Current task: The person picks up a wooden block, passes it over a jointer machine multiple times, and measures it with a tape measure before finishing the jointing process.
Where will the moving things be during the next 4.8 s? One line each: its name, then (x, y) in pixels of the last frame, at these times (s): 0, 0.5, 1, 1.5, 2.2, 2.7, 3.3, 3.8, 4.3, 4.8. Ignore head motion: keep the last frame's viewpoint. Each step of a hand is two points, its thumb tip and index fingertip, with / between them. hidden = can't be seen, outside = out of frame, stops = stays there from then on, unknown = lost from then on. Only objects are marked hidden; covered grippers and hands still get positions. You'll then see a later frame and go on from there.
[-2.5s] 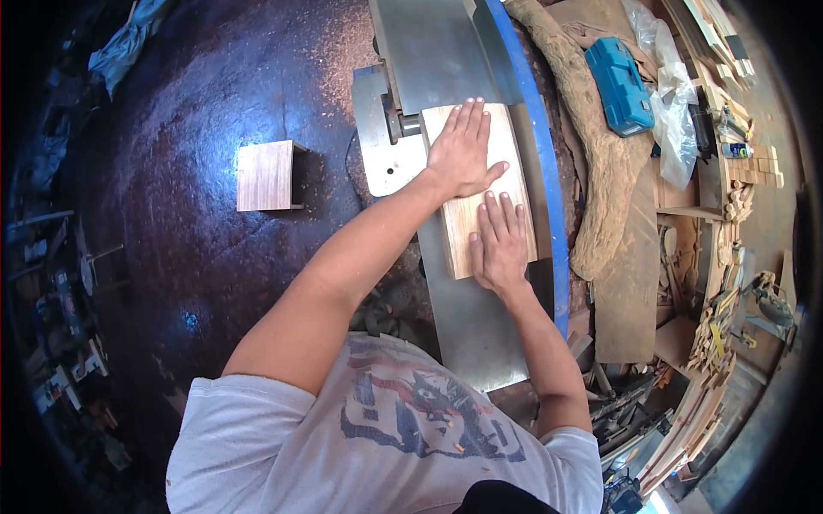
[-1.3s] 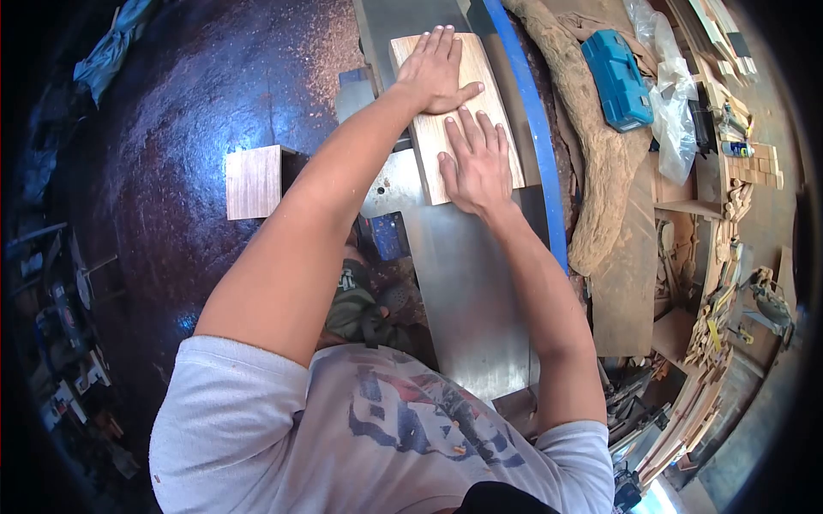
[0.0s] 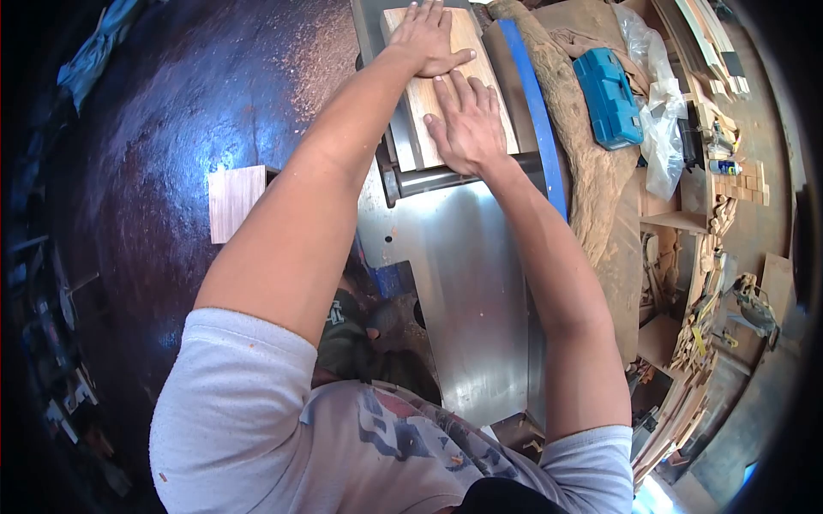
wooden block: (447, 84) (394, 28) (236, 116) (421, 447) (499, 371) (496, 350) (491, 283) (486, 265) (487, 259) (487, 254)
left hand: (470, 52)/(445, 6) (364, 7)/(351, 26) (233, 134)/(272, 145) (426, 444)/(473, 450) (478, 401)/(455, 380) (512, 350)/(511, 311) (517, 264)/(500, 215) (513, 246)/(497, 194) unknown
right hand: (429, 118)/(441, 79) (361, 48)/(379, 23) (390, 386)/(390, 360) (422, 508)/(445, 501) (496, 410)/(510, 398) (480, 389)/(504, 364) (480, 331)/(499, 300) (478, 317)/(497, 284) (479, 306)/(496, 276) (478, 306)/(496, 275)

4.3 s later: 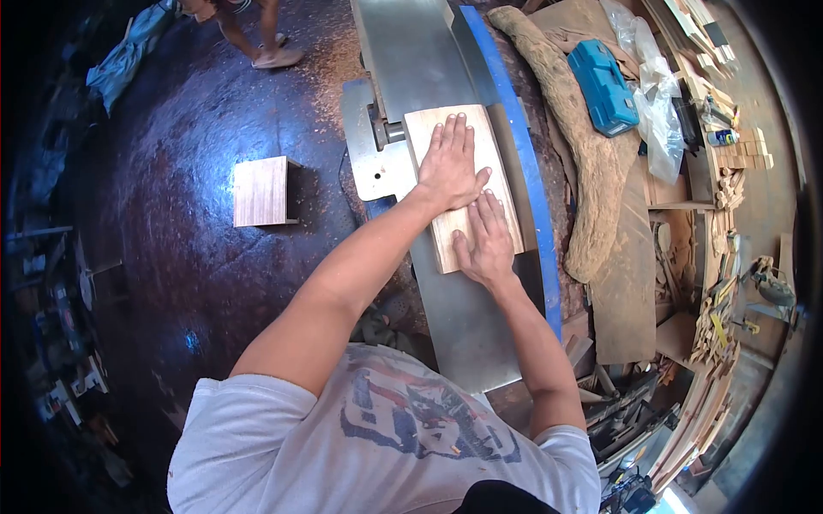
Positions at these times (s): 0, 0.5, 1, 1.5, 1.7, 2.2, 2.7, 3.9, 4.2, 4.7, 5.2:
wooden block: (463, 186) (463, 184) (464, 180) (455, 149) (452, 133) (441, 100) (436, 85) (411, 30) (358, 18) (228, 137) (467, 356)
right hand: (459, 233)/(473, 203) (459, 233)/(473, 202) (456, 226)/(471, 194) (449, 189)/(460, 160) (444, 173)/(458, 141) (431, 132)/(446, 106) (424, 113)/(441, 89) (396, 47)/(413, 31) (317, 43)/(334, 32) (336, 296)/(339, 264) (412, 441)/(473, 406)

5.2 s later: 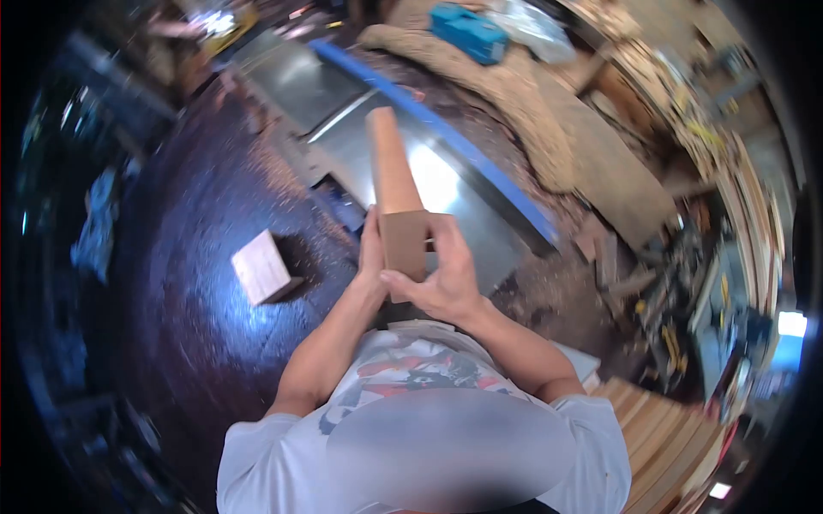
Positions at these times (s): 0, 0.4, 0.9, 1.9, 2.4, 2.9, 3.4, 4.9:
wooden block: (399, 199) (461, 231) (458, 224) (466, 227) (548, 265) (520, 260) (517, 265) (532, 259)
yellow and black tape measure: hidden (735, 343) (735, 343) (719, 315) (737, 278) (639, 373) (547, 371) (723, 291)
left hand: (376, 205)/(418, 211) (458, 241)/(467, 236) (476, 255)/(436, 222) (496, 274)/(467, 284) (560, 259)/(522, 248) (541, 294)/(477, 235) (532, 296)/(501, 244) (526, 292)/(500, 252)
right hand: (386, 281)/(411, 214) (475, 292)/(493, 248) (473, 296)/(493, 269) (710, 312)/(719, 317) (727, 268)/(720, 253) (567, 278)/(546, 229) (540, 273)/(541, 245) (689, 278)/(690, 232)

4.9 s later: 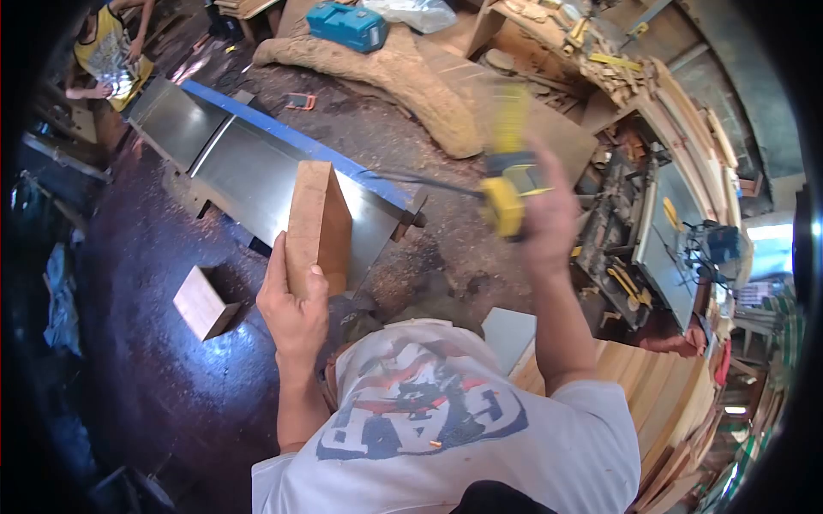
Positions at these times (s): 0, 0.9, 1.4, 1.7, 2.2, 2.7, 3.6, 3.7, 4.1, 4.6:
wooden block: (318, 231) (342, 232) (442, 249) (405, 272) (321, 250) (318, 218) (264, 179) (254, 173) (238, 167) (233, 161)
yellow and black tape measure: (513, 193) (670, 254) (667, 257) (667, 257) (667, 257) (667, 257) (667, 257) hidden hidden hidden
left hand: (315, 266)/(284, 233) (325, 224)/(296, 232) (469, 277)/(446, 249) (457, 345)/(432, 297) (319, 331)/(302, 298) (340, 271)/(307, 244) (265, 163)/(246, 151) (257, 157)/(239, 146) (239, 144)/(224, 137) (234, 140)/(219, 134)
right hand: (520, 198)/(520, 139) (666, 245)/(676, 262) (525, 252)/(509, 236) (460, 268)/(441, 250) (389, 290)/(348, 263) (370, 263)/(345, 233) (277, 219)/(274, 181) (267, 212)/(263, 176) (251, 197)/(245, 169) (248, 185)/(240, 164)

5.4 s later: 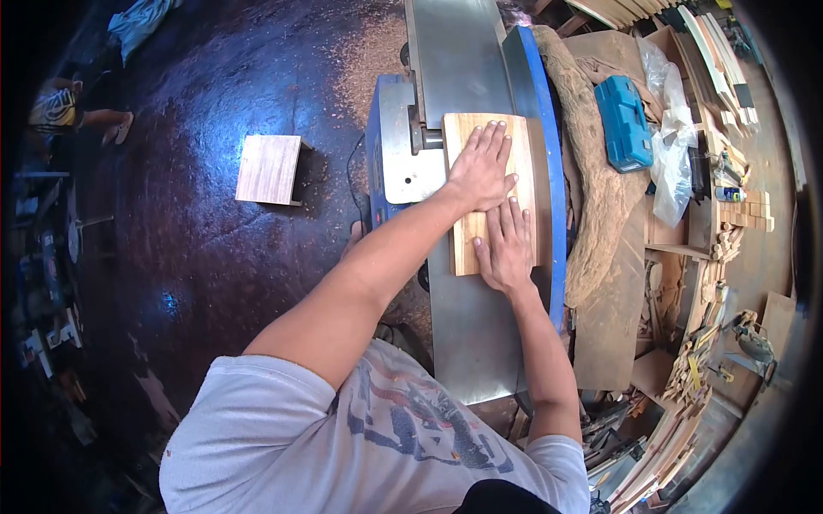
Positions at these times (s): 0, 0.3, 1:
wooden block: (490, 193) (488, 172) (484, 137)
right hand: (477, 240)/(491, 206) (476, 218)/(490, 184) (470, 176)/(489, 142)

